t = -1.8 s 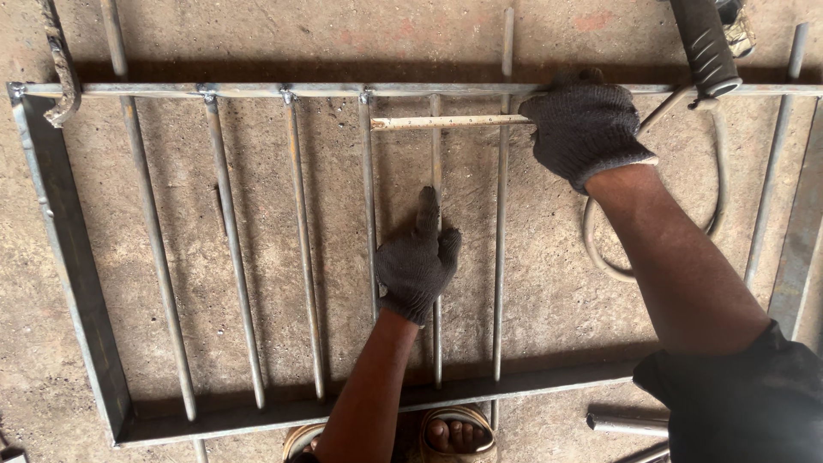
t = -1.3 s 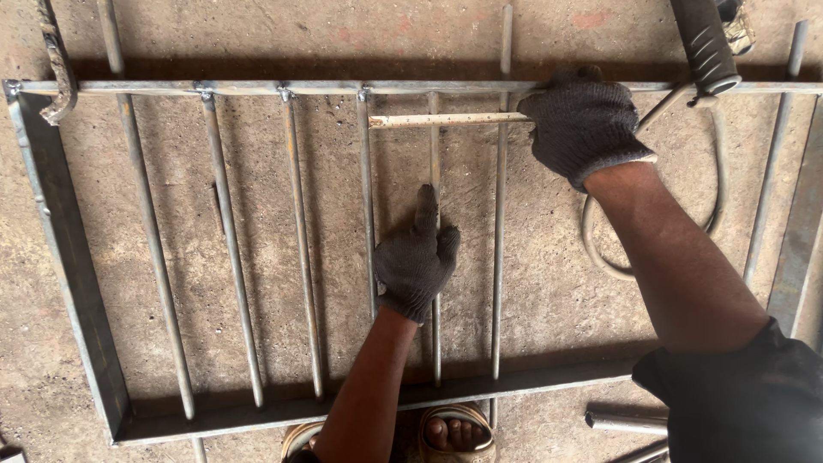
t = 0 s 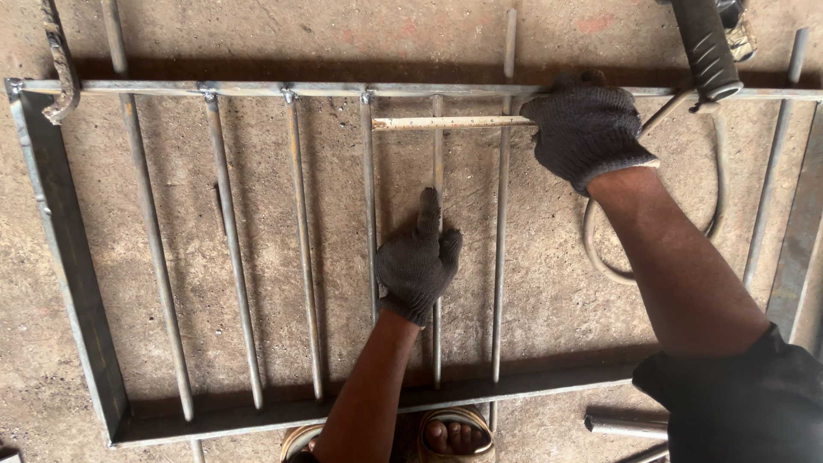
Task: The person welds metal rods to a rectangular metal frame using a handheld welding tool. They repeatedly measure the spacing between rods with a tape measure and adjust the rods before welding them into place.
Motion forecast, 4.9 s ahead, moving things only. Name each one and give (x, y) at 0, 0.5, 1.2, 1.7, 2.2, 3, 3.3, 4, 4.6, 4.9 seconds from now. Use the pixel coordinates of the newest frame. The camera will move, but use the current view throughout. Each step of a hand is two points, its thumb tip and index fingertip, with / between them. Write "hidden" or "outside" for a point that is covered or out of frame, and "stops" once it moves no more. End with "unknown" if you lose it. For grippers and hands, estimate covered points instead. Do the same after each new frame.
white tape measure: (495, 121) (496, 121) (495, 122) (552, 121) (552, 119) (523, 125) (504, 124) (491, 122) (495, 123) (560, 118)
right hand: (548, 133)/(530, 118) (546, 135)/(529, 119) (548, 137)/(529, 117) (618, 139)/(598, 129) (616, 136)/(595, 121) (577, 146)/(564, 127) (558, 134)/(545, 126) (545, 137)/(534, 120) (547, 135)/(531, 120) (615, 133)/(596, 114)

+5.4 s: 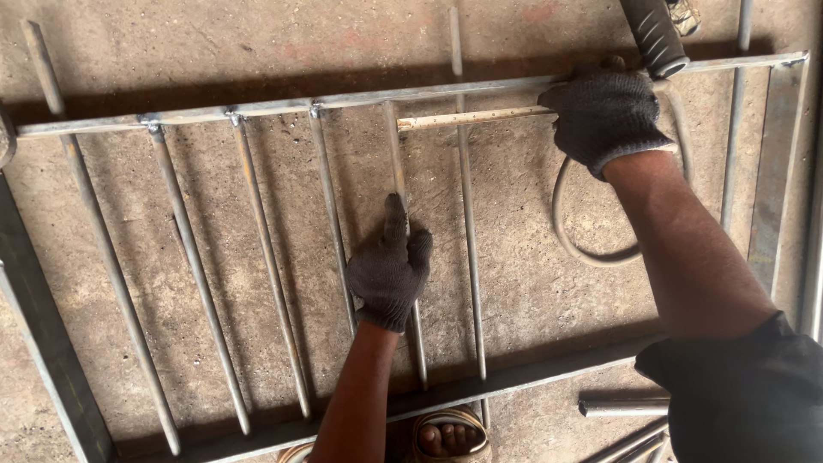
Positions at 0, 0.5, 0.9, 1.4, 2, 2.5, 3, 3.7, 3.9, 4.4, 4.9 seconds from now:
white tape measure: (512, 113) (509, 110) (512, 200) (515, 306) (541, 294) stops
welding electrode holder: (655, 31) (655, 31) (655, 31) (655, 31) (655, 31) outside (820, 4) (481, 196) (472, 189) (468, 182) (463, 173)
left hand: (419, 226)/(390, 193) (414, 221)/(384, 189) (412, 221)/(383, 191) (404, 227)/(379, 187) (408, 223)/(379, 183) (406, 215)/(373, 185) (408, 216)/(377, 180) (409, 216)/(384, 178) (411, 217)/(385, 183) (416, 216)/(383, 185) (419, 221)/(396, 181)
right hand: (563, 127)/(547, 106) (560, 119)/(543, 104) (536, 144)/(550, 98) (494, 317)/(496, 286) (572, 197)/(638, 134) (606, 41)/outside (744, 77)/(749, 74) (516, 215)/(512, 182) (499, 220)/(495, 174) (489, 218)/(493, 167) (487, 205)/(474, 150)

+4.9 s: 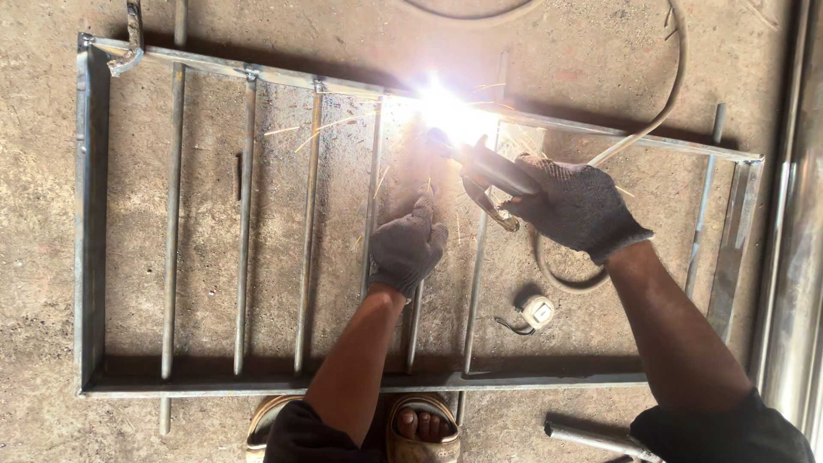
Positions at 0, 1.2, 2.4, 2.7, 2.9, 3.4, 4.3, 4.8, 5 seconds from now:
white tape measure: (538, 311) (538, 311) (527, 318) (521, 310) (521, 311) (513, 313) (530, 313) stops
welding electrode holder: (495, 170) (536, 134) (684, 149) stops
left hand: (441, 221)/(427, 183) (432, 223)/(419, 208) (436, 231)/(416, 188) (424, 250)/(409, 220) (426, 250)/(411, 247) (427, 247)/(412, 250) (430, 248)/(413, 254) (430, 245)/(414, 244) (428, 246)/(413, 241)
right hand: (507, 204)/(503, 160) (552, 175)/(563, 151) (511, 320)/(526, 296) (507, 330)/(525, 294) (508, 326)/(523, 295) (496, 323)/(509, 296) (392, 351)/(417, 324) (394, 349)/(414, 316) (407, 357)/(407, 335)

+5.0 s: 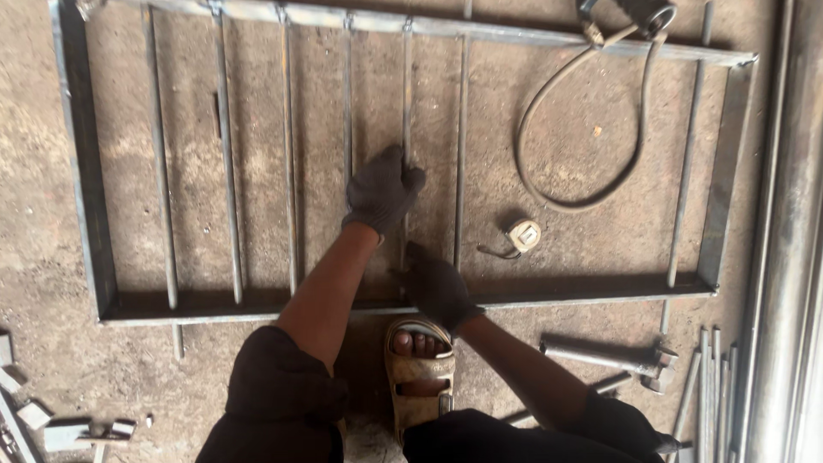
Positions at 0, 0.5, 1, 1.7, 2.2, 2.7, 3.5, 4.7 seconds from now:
welding electrode holder: (639, 13) (622, 8) (613, 6) (536, 62) (483, 60) (486, 59) (493, 63) outside
round steel rod: (408, 157) (409, 166) (404, 169) stops
left hand: (417, 171)/(402, 169) (426, 184)/(402, 139) (418, 189)/(394, 140) (419, 172)/(395, 125) (417, 173)/(393, 123) (420, 175)/(399, 129) (416, 185)/(404, 160) (412, 178)/(394, 134)
right hand: (400, 282)/(400, 261) (550, 169)/(557, 155) (625, 37)/(664, 5) (571, 73)/(576, 48) (518, 85)/(515, 47) (519, 85)/(516, 47) (512, 56)/(511, 41) (557, 115)/(582, 84)

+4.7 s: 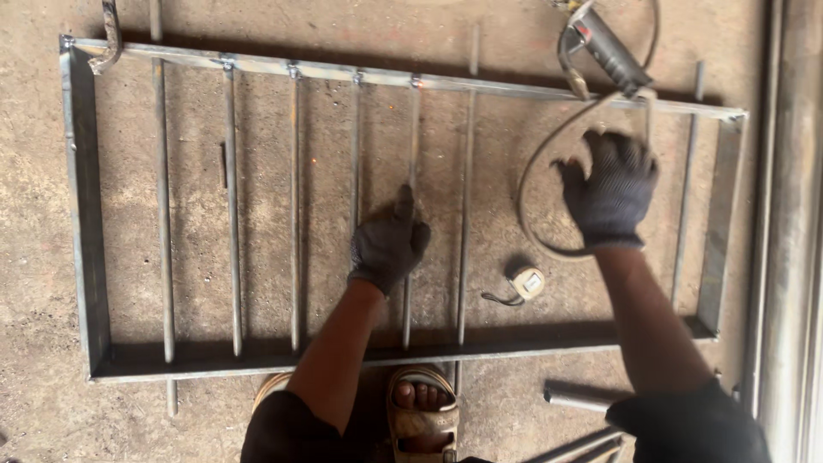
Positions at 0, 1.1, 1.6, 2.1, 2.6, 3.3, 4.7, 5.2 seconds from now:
white tape measure: (527, 283) (520, 288) (522, 291) (330, 294) (254, 296) (269, 337) (304, 361) hidden
round steel rod: (411, 216) (388, 216) stops
left hand: (421, 224)/(403, 182) (394, 198)/(369, 181) (181, 200)/(144, 152) (312, 286)/(330, 283) (247, 284)/(287, 233) (264, 322)/(276, 315) (233, 261)/(215, 280) (243, 270)/(219, 287)
right hand: (565, 163)/(589, 135) (502, 298)/(520, 269) (500, 290)/(522, 269) (323, 311)/(324, 263) (240, 314)/(216, 230) (282, 370)/(284, 324) (321, 375)/(321, 353) (326, 356)/(326, 320)

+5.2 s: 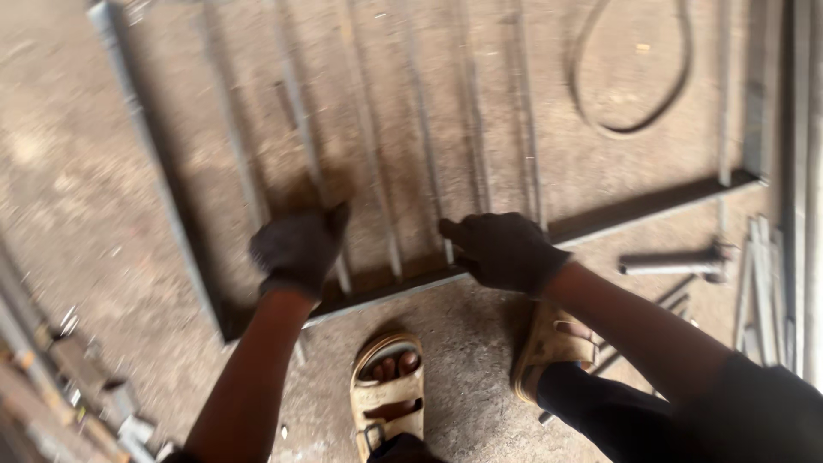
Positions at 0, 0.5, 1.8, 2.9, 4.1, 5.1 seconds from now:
white tape measure: hidden hidden (600, 198) (582, 233) (595, 215) (592, 237)
left hand: (345, 204)/(318, 231) (339, 209)/(310, 241) (405, 138)/(354, 136) (618, 248)/(593, 249) (610, 232)/(599, 227) (586, 223)/(548, 199)
right hand: (455, 259)/(444, 228) (629, 178)/(620, 134) (601, 207)/(617, 170) (615, 208)/(614, 207) (633, 202)/(644, 182) (613, 300)/(616, 313)

